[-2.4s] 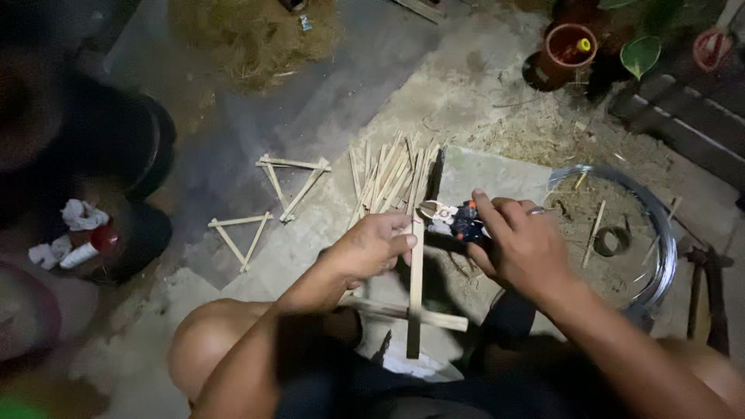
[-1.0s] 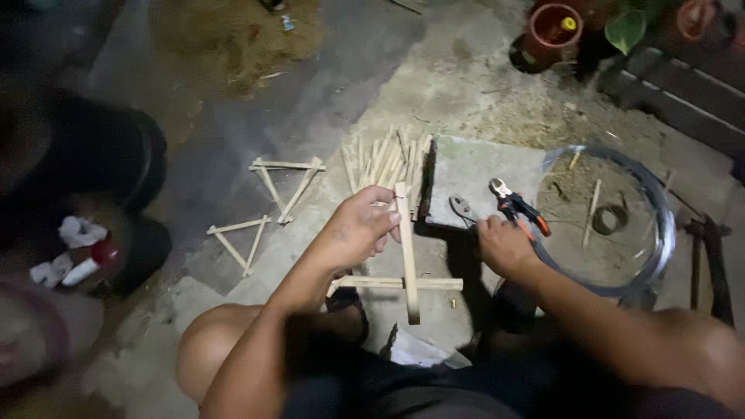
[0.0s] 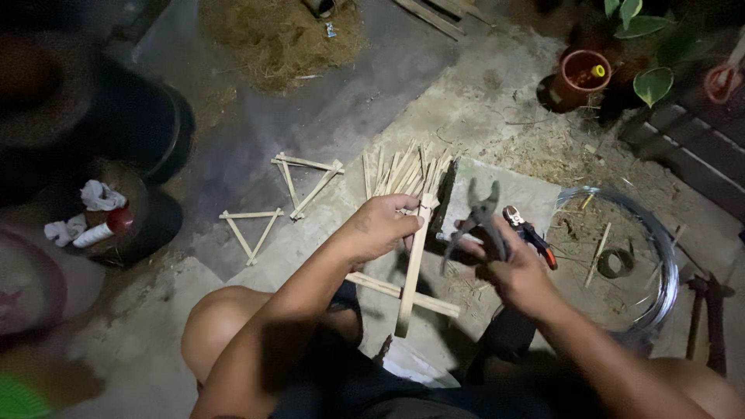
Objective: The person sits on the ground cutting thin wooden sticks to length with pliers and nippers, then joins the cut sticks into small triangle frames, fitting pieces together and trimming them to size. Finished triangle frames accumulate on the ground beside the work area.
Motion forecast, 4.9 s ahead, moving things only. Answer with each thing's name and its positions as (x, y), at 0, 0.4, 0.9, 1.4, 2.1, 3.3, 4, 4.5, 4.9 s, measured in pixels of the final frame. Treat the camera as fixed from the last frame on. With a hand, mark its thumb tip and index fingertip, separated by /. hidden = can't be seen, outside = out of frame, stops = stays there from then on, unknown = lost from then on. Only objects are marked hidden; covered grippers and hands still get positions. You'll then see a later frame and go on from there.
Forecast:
large wooden stick triangle frame: (411, 274) (414, 276) (411, 279) (413, 281) (417, 280) (422, 289) (400, 234) (399, 231) (398, 228)
grey metal pliers: (481, 218) (539, 219) (484, 237) (460, 247) (452, 245) (466, 245) (488, 240) (482, 248) (496, 235)
left hand: (421, 222)/(429, 213) (422, 229)/(432, 214) (420, 235)/(428, 227) (427, 239)/(432, 233) (426, 240)/(427, 232) (428, 244)/(432, 235) (385, 187)/(383, 177) (382, 186)/(382, 173) (374, 182)/(376, 176)
right hand: (481, 270)/(478, 209) (519, 257)/(504, 197) (486, 270)/(479, 210) (470, 287)/(456, 222) (461, 287)/(454, 225) (468, 275)/(448, 247) (451, 273)/(462, 216) (445, 272)/(460, 230) (459, 253)/(473, 221)

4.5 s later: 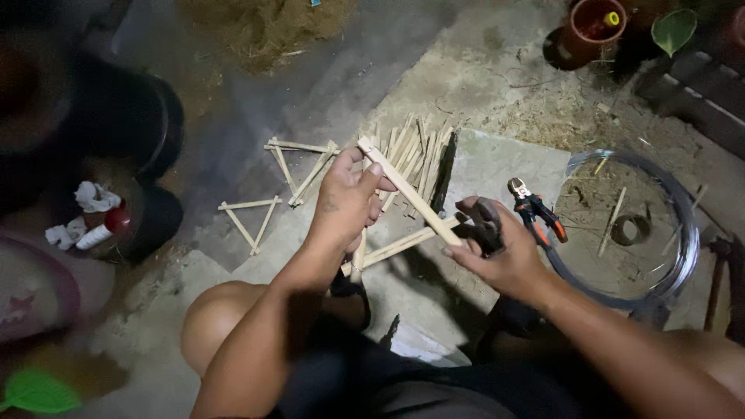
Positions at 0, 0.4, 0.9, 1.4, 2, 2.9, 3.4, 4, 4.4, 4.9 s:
large wooden stick triangle frame: (399, 212) (397, 209) (401, 203) (406, 193) (396, 190) (395, 183) (425, 131) (420, 136) (452, 147) (461, 151)
grey metal pliers: (487, 225) (501, 210) (502, 211) (502, 211) (504, 204) (499, 207) (501, 195) (485, 203) (510, 185) (517, 181)
left hand: (378, 167)/(377, 152) (369, 163)/(371, 156) (379, 162)/(384, 163) (450, 214)/(447, 221) (446, 205)/(445, 210) (452, 211)/(448, 201) (451, 197)/(449, 173) (447, 193)/(445, 186) (442, 209)/(443, 190) (436, 200)/(443, 202)
right hand: (449, 252)/(463, 207) (462, 232)/(477, 196) (469, 223)/(480, 195) (469, 219)/(479, 200) (481, 217)/(475, 185) (475, 215)/(474, 191) (476, 198)/(479, 187) (458, 211)/(462, 200) (479, 184)/(485, 168) (479, 186)/(497, 181)

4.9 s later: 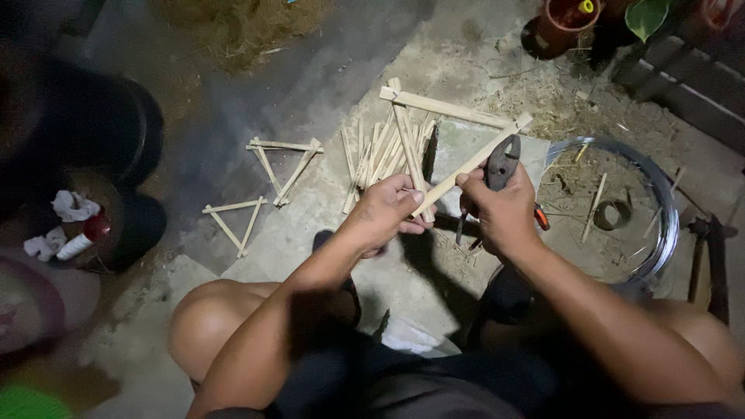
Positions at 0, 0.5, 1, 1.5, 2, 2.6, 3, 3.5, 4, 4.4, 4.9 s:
large wooden stick triangle frame: (442, 144) (438, 149) (436, 148) (422, 135) (390, 136) (377, 170) (369, 175) (366, 176) (366, 187) stops
grey metal pliers: (498, 171) (493, 169) (490, 170) (488, 173) (451, 195) (463, 176) (464, 176) (469, 170) (471, 172) (471, 170) (486, 172)
left hand: (420, 194)/(428, 195) (422, 206)/(429, 197) (420, 205)/(425, 191) (414, 195)/(419, 183) (413, 190)/(404, 182) (419, 194)/(418, 195) (424, 189)/(422, 193) (423, 183)/(418, 190) (425, 183)/(428, 201) stops
right hand: (461, 178)/(479, 173) (457, 180)/(474, 175) (453, 180)/(471, 174) (461, 177)/(466, 164) (424, 197)/(424, 193) (437, 193)/(437, 194) (443, 190)/(441, 186) (443, 178)/(441, 177) (447, 179)/(444, 177) (446, 179)/(444, 182) (463, 178)/(454, 175)

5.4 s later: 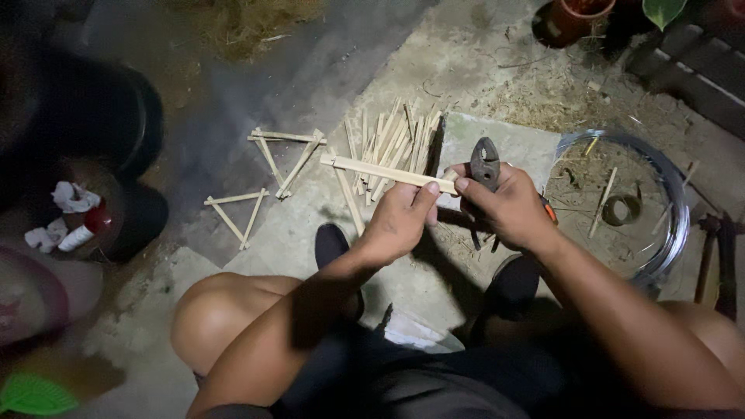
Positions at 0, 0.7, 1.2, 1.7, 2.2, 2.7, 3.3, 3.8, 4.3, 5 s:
large wooden stick triangle frame: (377, 182) (375, 182) (376, 181) (375, 182) (370, 180) (348, 186) (370, 186) (345, 174) (321, 161) (343, 166)
grey metal pliers: (484, 173) (482, 175) (486, 175) (483, 176) (499, 174) (457, 177) (469, 192) stops
left hand: (434, 184)/(437, 202) (434, 186)/(438, 202) (436, 189)/(437, 206) (434, 186)/(438, 200) (421, 183)/(424, 203) (403, 192)/(407, 212) (426, 196)/(429, 205) (412, 180)/(418, 198) (378, 164)/(387, 186) (400, 181)/(404, 201)
right hand: (462, 184)/(453, 177) (458, 187)/(450, 180) (463, 189)/(458, 175) (461, 185)/(452, 176) (483, 154)/(480, 166) (462, 190)/(467, 165) (452, 207)/(438, 182) (487, 171)/(474, 147) outside (494, 246)/(501, 242)

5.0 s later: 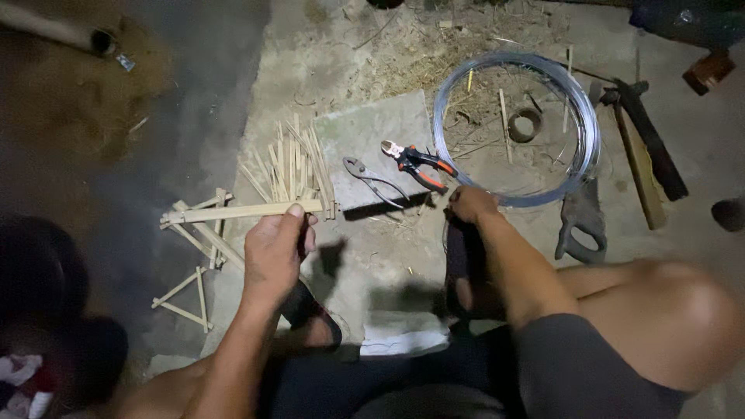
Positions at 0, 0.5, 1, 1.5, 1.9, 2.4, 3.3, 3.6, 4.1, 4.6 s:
large wooden stick triangle frame: (233, 221) (232, 222) (238, 219) (247, 212) (245, 214) (249, 213) (235, 276) (237, 272) (226, 215) (197, 222)
left hand: (295, 206)/(313, 221) (294, 211)/(312, 225) (298, 214)/(313, 227) (301, 210)/(317, 223) (300, 211)/(316, 226) (303, 212)/(317, 228) (291, 268)/(288, 264) (292, 269)/(297, 270) (261, 206)/(299, 211) (233, 202)/(286, 202)
right hand: (444, 207)/(450, 199) (447, 188)/(450, 185) (434, 185)/(439, 176) (450, 153)/(452, 155) (437, 161)/(446, 164) (432, 160)/(444, 158) (492, 68)/(492, 63) (506, 49)/(508, 44) outside outside

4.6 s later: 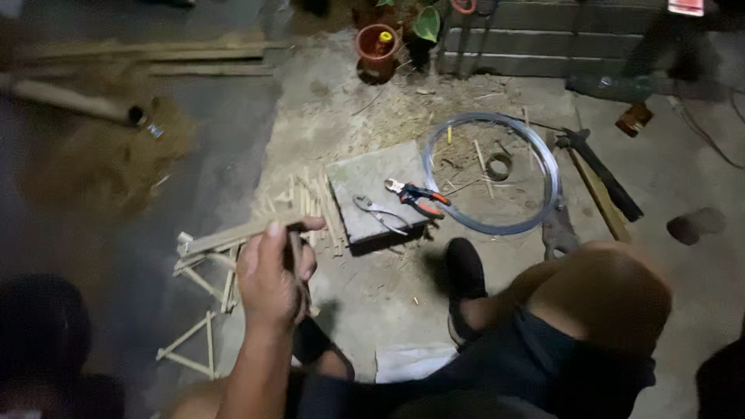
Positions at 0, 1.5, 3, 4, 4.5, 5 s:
large wooden stick triangle frame: (239, 242) (287, 235) (287, 243) (287, 244) (281, 242) (280, 245)
short piece of wire: hidden (371, 189) (355, 207) (354, 211) (359, 211) (360, 211)
left hand: (271, 224)/(312, 225) (342, 205)/(355, 218) (344, 215)/(354, 222) (343, 218)/(353, 221) (338, 214)/(348, 223) (334, 214)/(346, 230)
right hand: outside (384, 184)/(383, 189) (362, 213)/(365, 188) (359, 220)/(362, 196) (365, 223)/(371, 215) (367, 227)/(370, 236)

